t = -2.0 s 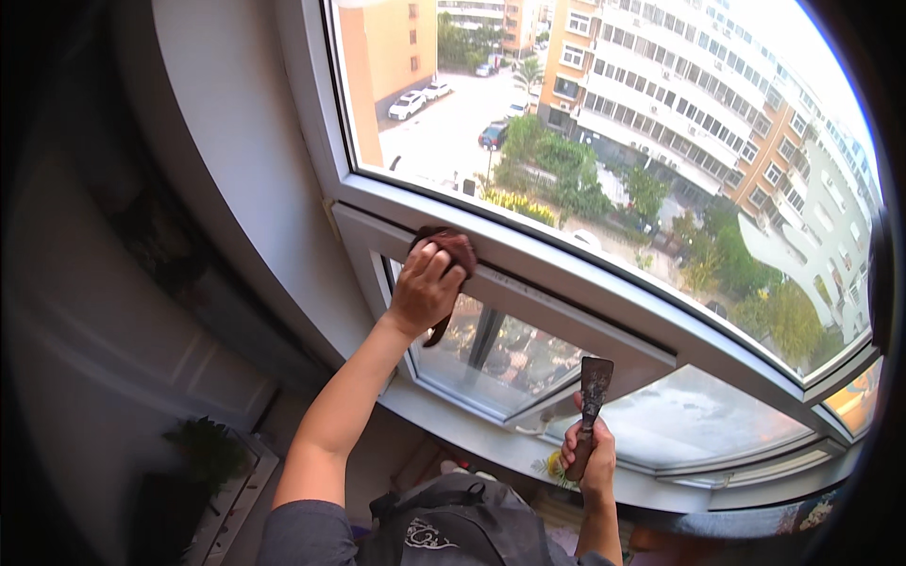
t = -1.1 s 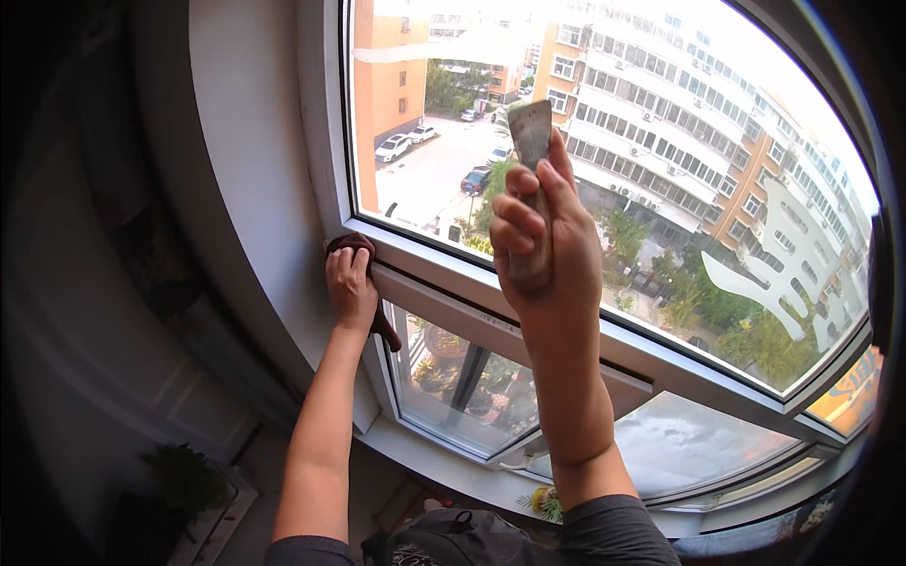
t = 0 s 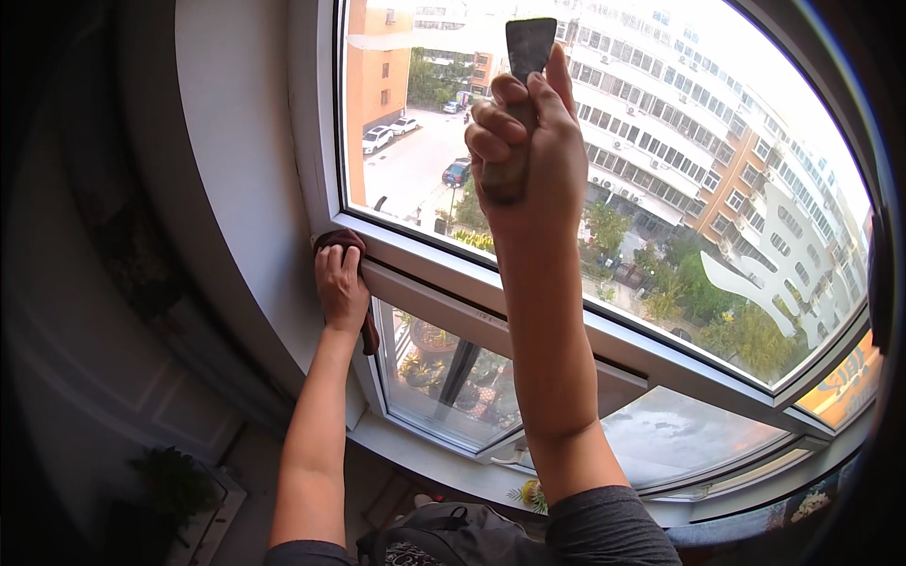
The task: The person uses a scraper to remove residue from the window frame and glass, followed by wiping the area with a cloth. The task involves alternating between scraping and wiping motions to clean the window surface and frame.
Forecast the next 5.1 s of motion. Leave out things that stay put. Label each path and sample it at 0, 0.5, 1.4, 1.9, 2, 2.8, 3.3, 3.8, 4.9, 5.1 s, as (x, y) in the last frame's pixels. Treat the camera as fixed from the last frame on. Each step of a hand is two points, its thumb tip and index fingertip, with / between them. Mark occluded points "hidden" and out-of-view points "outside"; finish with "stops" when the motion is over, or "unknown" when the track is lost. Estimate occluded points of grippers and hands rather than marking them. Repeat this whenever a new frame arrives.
metal scraper with wooden handle: (521, 99) (524, 138) (523, 125) (526, 129) (524, 126) (523, 132) (516, 91) (506, 136) (506, 134) (512, 144)
brown cloth: (343, 252) (343, 253) (342, 253) (342, 254) (340, 252) (341, 255) (354, 265) (349, 262) (356, 290) (358, 290)
right hand: (541, 90)/(555, 62) (535, 128)/(555, 93) (542, 119)/(559, 86) (543, 119)/(561, 86) (542, 121)/(561, 86) (542, 120)/(557, 90) (538, 85)/(558, 59) (521, 127)/(541, 90) (521, 126)/(547, 94) (526, 137)/(550, 101)

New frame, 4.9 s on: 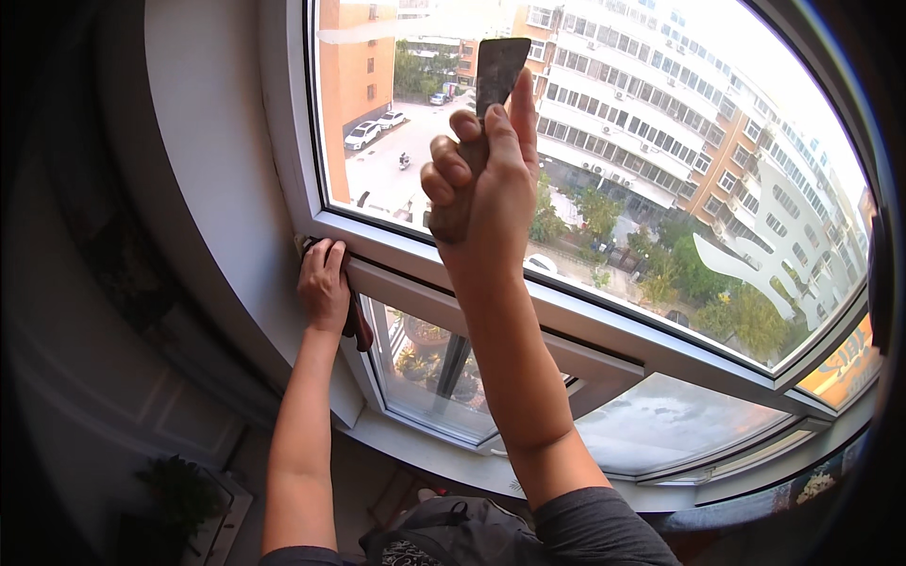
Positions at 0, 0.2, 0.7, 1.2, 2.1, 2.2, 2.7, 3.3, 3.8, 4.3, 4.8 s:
metal scraper with wooden handle: (484, 122) (490, 132) (479, 86) (487, 122) (493, 123) (495, 122) (495, 129) (494, 133) (476, 94) (487, 124) (481, 96)
right hand: (498, 112)/(525, 78) (503, 124)/(529, 85) (495, 79)/(521, 50) (498, 111)/(524, 75) (509, 113)/(534, 73) (509, 116)/(533, 74) (511, 115)/(531, 76) (509, 123)/(529, 83) (493, 77)/(517, 49) (498, 112)/(525, 75) (500, 82)/(522, 50)

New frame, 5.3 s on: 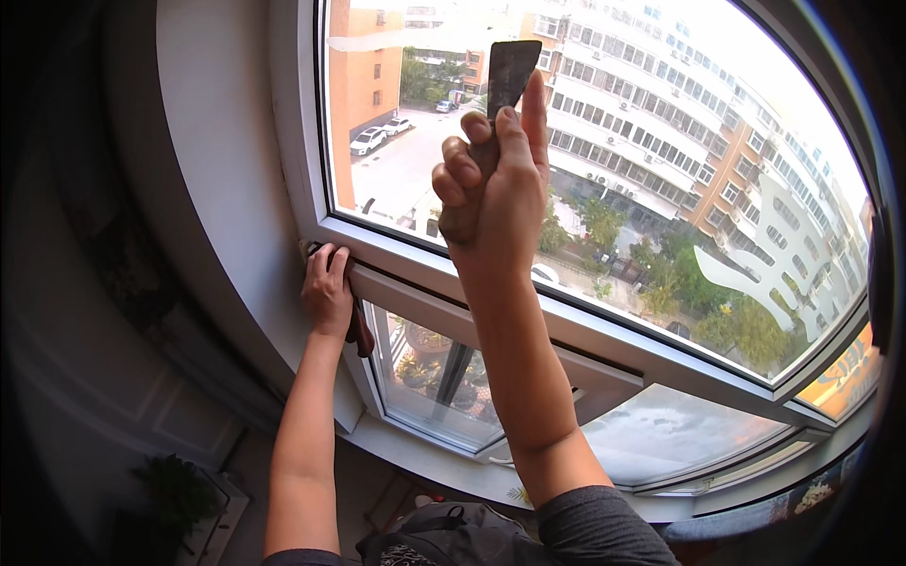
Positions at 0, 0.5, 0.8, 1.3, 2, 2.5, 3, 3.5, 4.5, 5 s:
metal scraper with wooden handle: (495, 123) (483, 103) (481, 93) (516, 281) (592, 321) (599, 321) (602, 321) (600, 322) (391, 413) (383, 386)
brown cloth: (350, 294) (348, 295) (348, 293) (349, 297) (464, 304) (336, 270) (334, 311) (323, 350) (328, 387) (334, 398)
left hand: (338, 270)/(344, 249) (337, 269)/(343, 248) (337, 269)/(344, 248) (338, 267)/(344, 251) (470, 272)/(480, 266) (326, 233)/(330, 214) (319, 260)/(331, 247) (315, 321)/(306, 299) (323, 377)/(315, 352) (322, 384)/(310, 355)
right hand: (510, 112)/(536, 78) (500, 96)/(527, 65) (498, 85)/(522, 52) (505, 298)/(503, 245) (583, 342)/(591, 310) (587, 342)/(598, 309) (588, 342)/(600, 307) (586, 340)/(599, 307) (403, 419)/(380, 395) (376, 420)/(387, 403)

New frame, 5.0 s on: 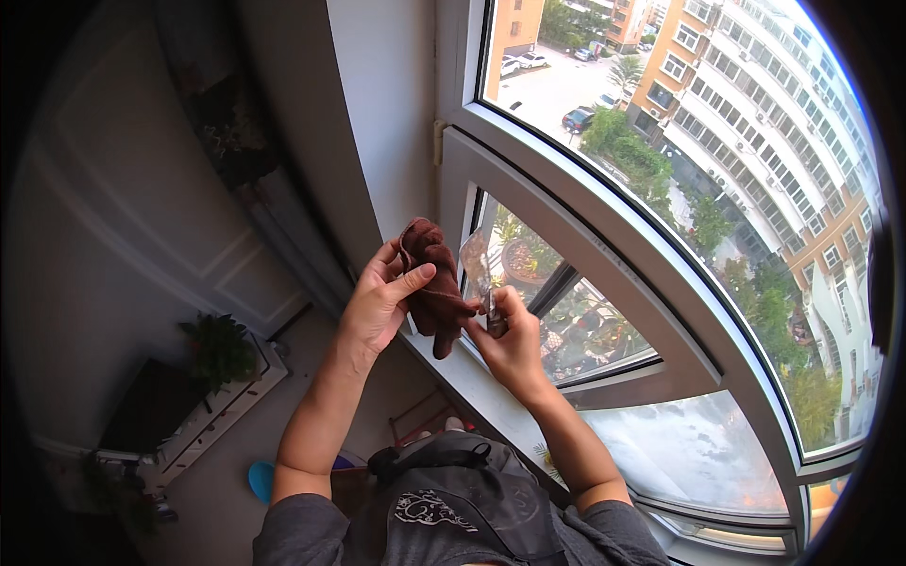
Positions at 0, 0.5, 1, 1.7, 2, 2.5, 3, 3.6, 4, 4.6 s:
metal scraper with wooden handle: (486, 287) (556, 259) (532, 264) (530, 266) (492, 303) (513, 269) (506, 267) (521, 285) (521, 280) (524, 262)
brown cloth: (433, 283) (445, 322) (439, 319) (438, 318) (432, 325) (411, 329) (412, 319) (395, 322) (414, 327) (422, 320)
left hand: (427, 264)/(421, 232) (406, 317)/(404, 295) (394, 311)/(377, 301) (392, 314)/(370, 306) (387, 309)/(366, 306) (325, 293)/(367, 291) (329, 303)/(333, 292) (312, 271)/(326, 274) (335, 316)/(340, 283) (331, 279)/(337, 294)
right hand: (465, 320)/(483, 306) (521, 296)/(540, 292) (512, 291)/(520, 284) (516, 292)/(521, 289) (489, 331)/(500, 317) (484, 314)/(496, 289) (492, 303)/(487, 295) (497, 310)/(488, 294) (505, 305)/(503, 285) (504, 286)/(513, 284)

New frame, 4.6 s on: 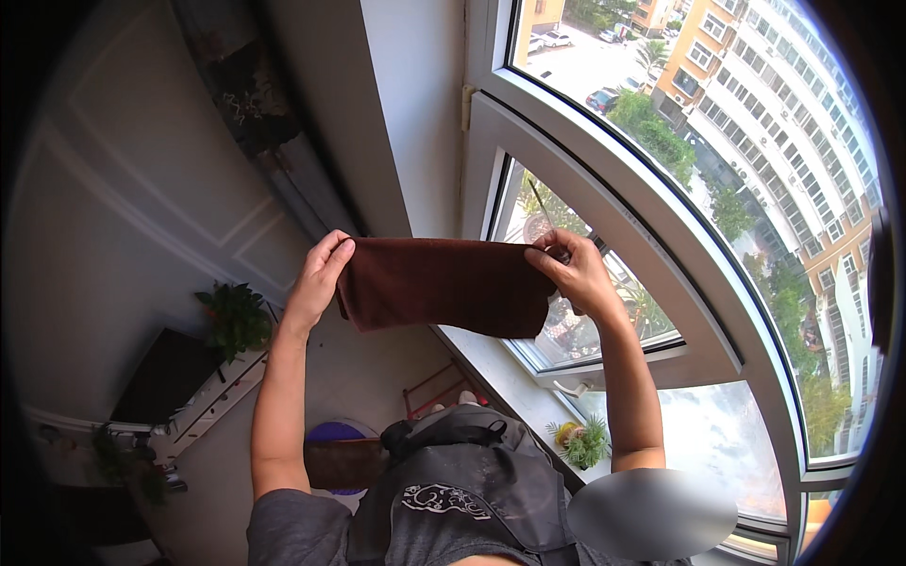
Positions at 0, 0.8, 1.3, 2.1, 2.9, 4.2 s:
metal scraper with wooden handle: (551, 231) (505, 254) (544, 291) (757, 100) (739, 53) (713, 57)
brown cloth: (444, 286) (446, 284) (451, 138) (496, 86) stops
left hand: (351, 241)/(357, 257) (442, 264)/(447, 248) (449, 129)/(442, 110) (522, 97)/(531, 87) (514, 96)/(528, 87) (517, 93)/(526, 91)
right hand: (530, 253)/(539, 253) (495, 267)/(478, 264) (545, 320)/(543, 291) (774, 103)/(766, 68) (754, 47)/(758, 28) (727, 40)/(735, 29)

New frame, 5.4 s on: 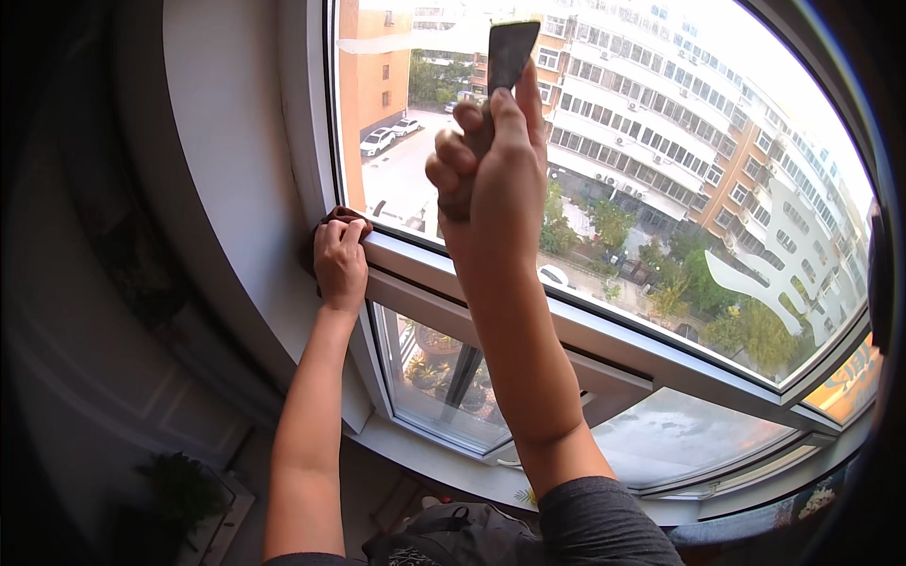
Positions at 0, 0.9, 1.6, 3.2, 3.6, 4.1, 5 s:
metal scraper with wooden handle: (494, 108) (491, 123) (492, 136) (491, 139) (482, 121) (485, 131) (465, 103)
right hand: (503, 99)/(524, 75) (501, 115)/(523, 81) (502, 126)/(523, 96) (499, 129)/(518, 92) (492, 116)/(514, 80) (493, 116)/(516, 79) (477, 99)/(504, 67)

